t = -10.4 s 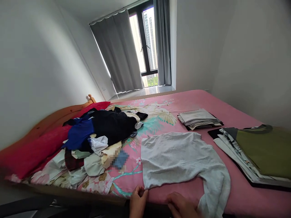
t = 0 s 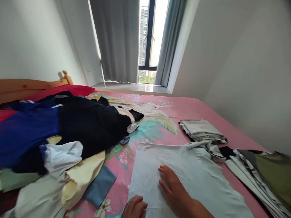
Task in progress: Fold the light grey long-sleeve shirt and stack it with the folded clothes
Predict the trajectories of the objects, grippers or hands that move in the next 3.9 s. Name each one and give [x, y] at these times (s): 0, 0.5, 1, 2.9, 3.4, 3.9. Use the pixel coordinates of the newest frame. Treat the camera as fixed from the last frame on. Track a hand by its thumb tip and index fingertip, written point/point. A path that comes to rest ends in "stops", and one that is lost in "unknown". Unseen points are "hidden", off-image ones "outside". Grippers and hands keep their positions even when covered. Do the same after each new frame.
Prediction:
light grey long-sleeve shirt: [184, 179] [183, 169] [186, 159] [194, 161] [187, 160] [182, 174]
right hand: [161, 183]/[158, 171] [214, 149]/[215, 143] [218, 117]/[215, 116] unknown

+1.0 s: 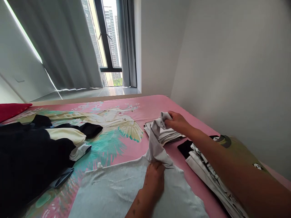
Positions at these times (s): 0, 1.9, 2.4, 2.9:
light grey long-sleeve shirt: [136, 191] [152, 183] [142, 187] [138, 211]
left hand: [162, 171]/[166, 171] [171, 158]/[178, 159] [172, 161]/[174, 155] outside/[99, 201]

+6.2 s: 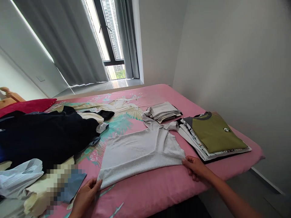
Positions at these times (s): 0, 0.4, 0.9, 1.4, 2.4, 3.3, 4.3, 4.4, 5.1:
light grey long-sleeve shirt: [139, 153] [141, 152] [143, 151] [144, 148] [157, 139] [146, 150] [144, 153] stops
left hand: [103, 179]/[100, 185] [105, 175]/[99, 170] [170, 175]/[171, 160] [150, 163]/[153, 165] [171, 102]/[170, 106] [116, 158]/[111, 162] [106, 170]/[103, 165] [106, 172]/[103, 167] [118, 179]/[124, 174]
right hand: [182, 159]/[186, 164] [183, 159]/[186, 164] [187, 157]/[185, 158] [172, 178]/[162, 160] [173, 177]/[163, 158] [170, 182]/[162, 161] stops

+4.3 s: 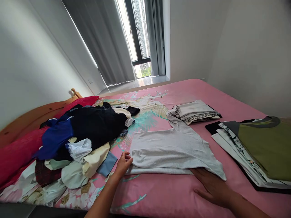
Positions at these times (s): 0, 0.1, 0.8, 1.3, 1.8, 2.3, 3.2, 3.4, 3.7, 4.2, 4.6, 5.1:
light grey long-sleeve shirt: [168, 151] [168, 152] [168, 150] [165, 151] [166, 150] [166, 148] [166, 148] [165, 149] [166, 149] [165, 149] [163, 150] [159, 152]
left hand: [133, 158]/[130, 153] [133, 160]/[130, 154] [143, 169]/[149, 166] [145, 169]/[150, 166] [153, 160]/[155, 158] [177, 143]/[177, 145] [156, 162]/[161, 156] [156, 164]/[160, 161] [159, 158]/[163, 154] [155, 162]/[157, 153] [146, 164]/[145, 150] [146, 146]/[147, 139]
right hand: [197, 189]/[190, 167] [198, 189]/[190, 167] [198, 189]/[190, 166] [203, 176]/[198, 170] [209, 173]/[200, 164] [199, 180]/[196, 165] [174, 159]/[168, 157] [178, 164]/[172, 166] [173, 172]/[170, 176] [173, 160]/[166, 152] [172, 158]/[168, 146] [171, 137]/[168, 134]

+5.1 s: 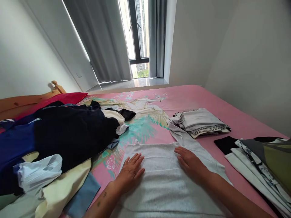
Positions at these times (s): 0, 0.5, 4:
light grey long-sleeve shirt: [161, 179] [164, 169] [179, 187]
left hand: [143, 169]/[145, 156] [132, 147]/[131, 141] [186, 187]/[181, 164]
right hand: [177, 157]/[173, 150] [183, 127]/[182, 121] unknown

